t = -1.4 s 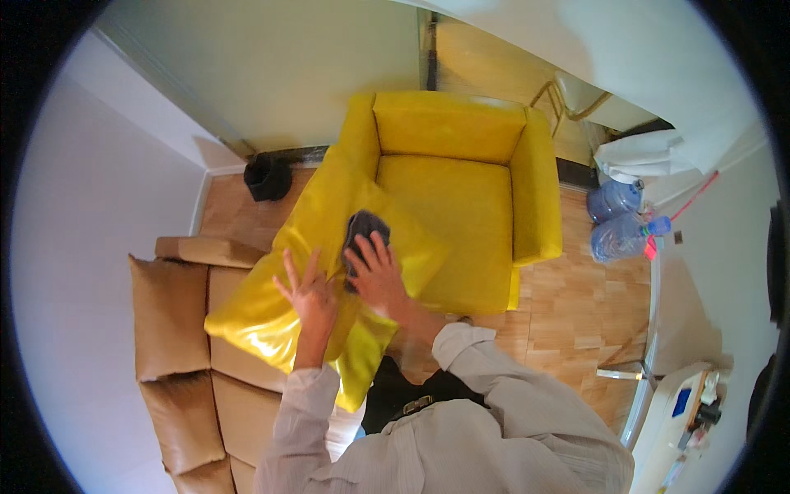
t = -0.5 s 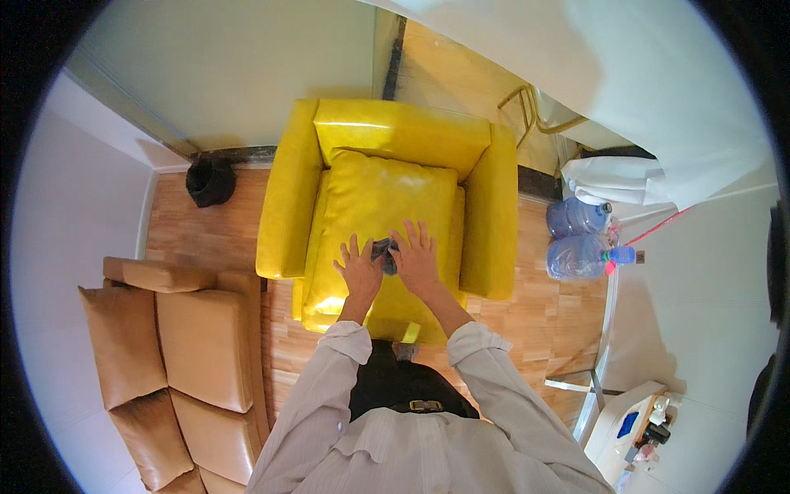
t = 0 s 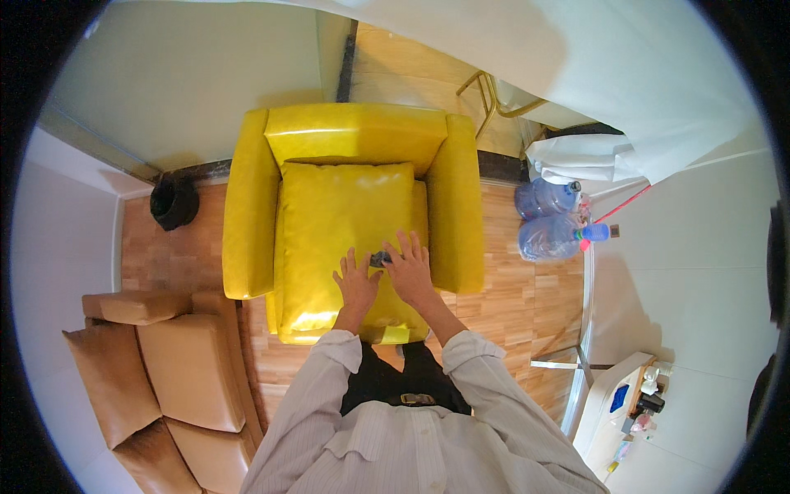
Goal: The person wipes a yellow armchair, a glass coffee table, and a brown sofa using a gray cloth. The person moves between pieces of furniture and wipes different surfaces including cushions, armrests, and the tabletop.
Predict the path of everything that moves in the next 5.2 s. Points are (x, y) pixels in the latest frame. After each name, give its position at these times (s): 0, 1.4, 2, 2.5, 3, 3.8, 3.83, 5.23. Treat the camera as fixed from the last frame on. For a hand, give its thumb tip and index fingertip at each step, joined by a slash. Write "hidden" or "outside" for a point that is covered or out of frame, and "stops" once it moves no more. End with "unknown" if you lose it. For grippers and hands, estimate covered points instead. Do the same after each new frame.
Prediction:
gray cloth: (381, 259) (462, 236) (482, 229) (466, 242) (466, 251) (466, 224) (466, 224) (459, 221)
left hand: (378, 275)/(367, 254) (450, 283)/(445, 264) (448, 279)/(444, 262) (450, 264)/(446, 250) (449, 246)/(440, 238) (449, 289)/(445, 276) (452, 289)/(448, 275) (472, 326)/(452, 283)
right hand: (386, 264)/(386, 244) (468, 268)/(470, 248) (467, 259)/(471, 238) (465, 247)/(469, 228) (468, 262)/(470, 246) (454, 236)/(459, 216) (455, 238)/(459, 218) (443, 232)/(448, 209)

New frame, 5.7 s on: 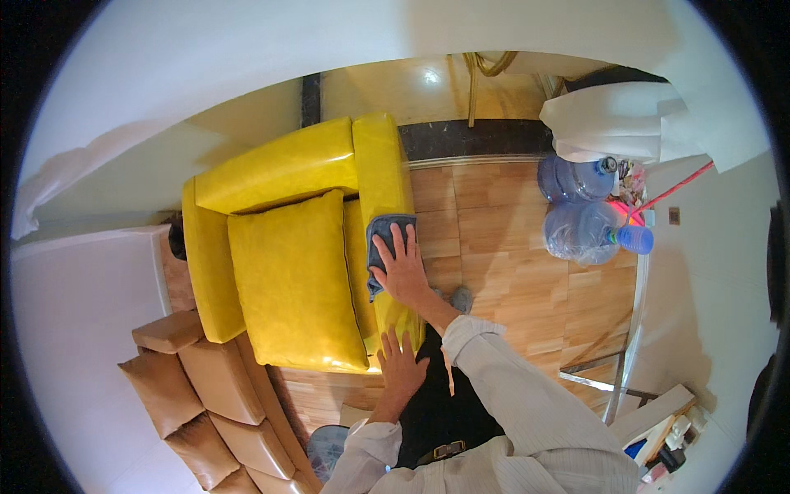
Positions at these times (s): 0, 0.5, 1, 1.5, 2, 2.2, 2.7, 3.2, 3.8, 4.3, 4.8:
gray cloth: (391, 249) (393, 199) (392, 182) (387, 178) (387, 165) (382, 162) (368, 144) (350, 145) (321, 150) (273, 162) (242, 176)
left hand: (428, 365)/(403, 329) (446, 345)/(412, 302) (450, 347)/(416, 304) (434, 300)/(391, 267) (444, 304)/(396, 266) (445, 305)/(397, 269) (452, 267)/(410, 246) (462, 202)/(410, 194) (419, 141)/(375, 152) (417, 131)/(374, 142) (352, 130)/(314, 143)
right hand: (373, 267)/(376, 237) (373, 221)/(377, 189) (373, 198)/(378, 169) (369, 198)/(370, 165) (367, 188)/(365, 157) (366, 187)/(361, 157) (362, 167)/(344, 141) (354, 167)/(328, 148) (328, 168)/(299, 157) (279, 179)/(255, 171) (250, 190)/(228, 185)

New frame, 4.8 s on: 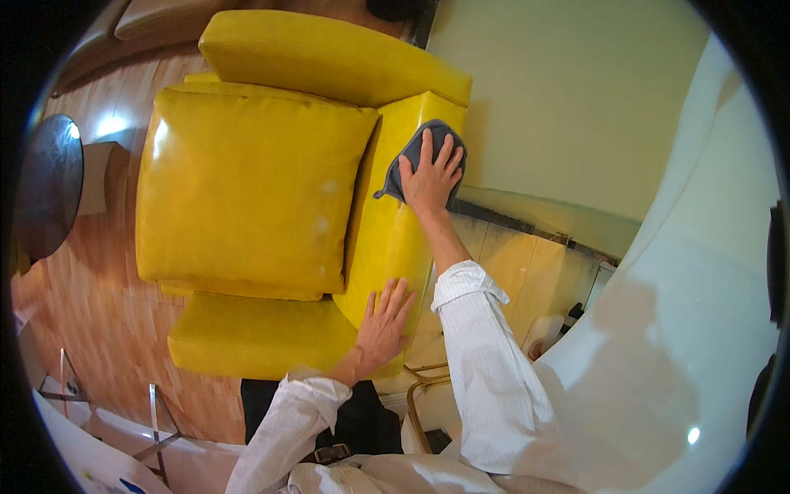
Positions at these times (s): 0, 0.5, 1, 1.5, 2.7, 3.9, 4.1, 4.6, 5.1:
gray cloth: (427, 162) (432, 130) (420, 163) (391, 216) (299, 329) (290, 347) (344, 348) (352, 356) (329, 356)
left hand: (407, 338)/(412, 294) (407, 297)/(421, 248) (403, 297)/(416, 259) (365, 324)/(367, 295) (221, 322)/(213, 312) (218, 332)/(211, 315) (251, 335)/(248, 314) (253, 330)/(255, 304) (247, 337)/(255, 314)
right hand: (402, 161)/(428, 134) (405, 132)/(425, 102) (396, 173)/(397, 146) (369, 231)/(370, 207) (269, 333)/(276, 328) (259, 364)/(265, 342) (315, 354)/(332, 335) (333, 339)/(359, 335) (314, 336)/(340, 338)

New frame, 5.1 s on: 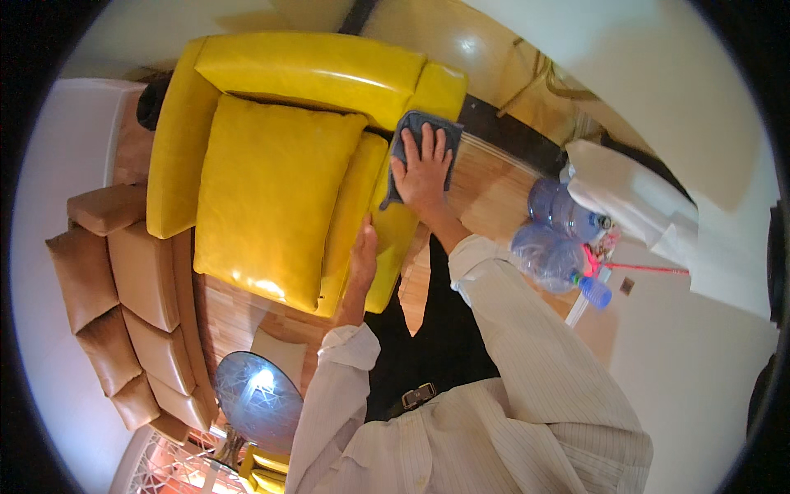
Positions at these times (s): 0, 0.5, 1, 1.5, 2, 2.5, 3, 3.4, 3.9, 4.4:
gray cloth: (423, 152) (380, 237) (374, 268) (374, 275) (375, 269) (387, 249) (403, 195) (432, 126) (434, 131) (410, 199)
left hand: (373, 228)/(369, 214) (351, 218)/(363, 215) (354, 217)/(346, 207) (395, 160)/(404, 136) (399, 157)/(406, 134) (411, 140)/(420, 118) (410, 145)/(413, 123) (409, 150)/(415, 128) (418, 149)/(424, 127) (382, 233)/(380, 210)
right hand: (393, 161)/(404, 135) (359, 254)/(366, 227) (356, 281)/(370, 258) (373, 267)/(380, 250) (382, 258)/(377, 241) (376, 248)/(388, 230) (405, 188)/(408, 173) (436, 116)/(438, 102) (429, 128)/(438, 108) (388, 214)/(401, 187)

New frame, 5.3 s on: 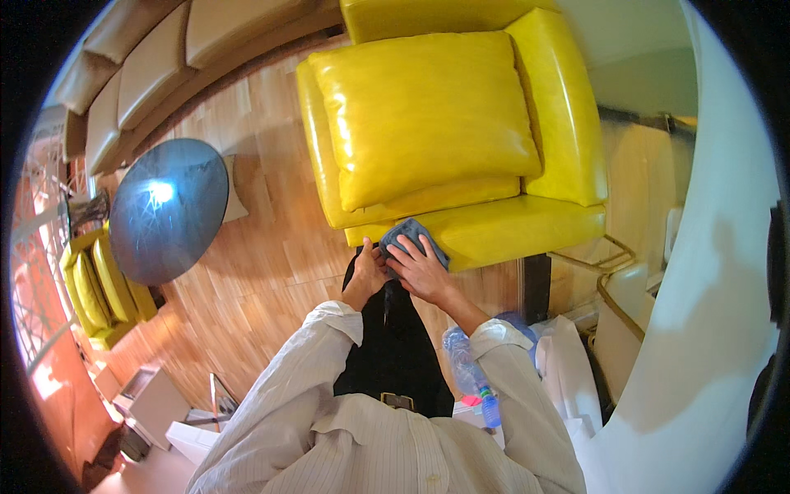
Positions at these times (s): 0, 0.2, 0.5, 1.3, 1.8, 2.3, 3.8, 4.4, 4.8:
gray cloth: (413, 245) (421, 250) (421, 244) (481, 244) (447, 256) (315, 256) (199, 188) (214, 191) (213, 191)
left hand: (366, 235)/(392, 241) (369, 241)/(392, 244) (374, 242)/(392, 246) (402, 239)/(403, 241) (384, 261)/(378, 245) (299, 264)/(292, 250) (199, 235)/(200, 234) (202, 191)/(197, 183) (201, 190)/(200, 190)
right hand: (403, 276)/(395, 260) (411, 279)/(403, 267) (406, 277)/(399, 263) (477, 241)/(484, 227) (457, 245)/(453, 230) (309, 242)/(311, 224) (205, 209)/(201, 195) (217, 166)/(210, 160) (215, 168)/(213, 164)

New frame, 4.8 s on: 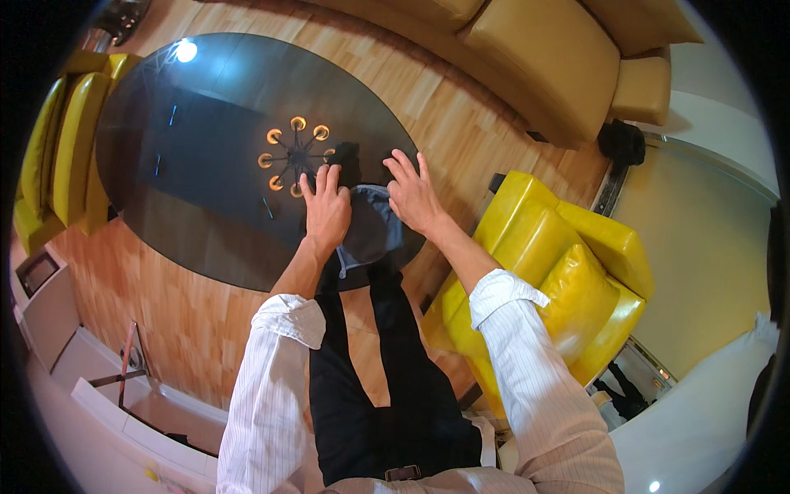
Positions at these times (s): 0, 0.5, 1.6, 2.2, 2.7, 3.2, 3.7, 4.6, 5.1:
gray cloth: (369, 225) (367, 219) (355, 200) (360, 201) (367, 208) (368, 218) (368, 228) (389, 244) (400, 238)
left hand: (343, 199)/(341, 194) (343, 194)/(343, 183) (359, 219)/(362, 185) (360, 217)/(366, 186) (347, 222)/(355, 194) (333, 188)/(334, 175) (353, 250)/(359, 238) (324, 267)/(323, 228) (327, 253)/(322, 212)
right hand: (391, 196)/(395, 192) (391, 190)/(393, 185) (376, 233)/(385, 225) (379, 237)/(385, 230) (402, 218)/(400, 211) (380, 170)/(376, 156) (393, 232)/(392, 232) (375, 262)/(376, 231) (387, 251)/(385, 225)

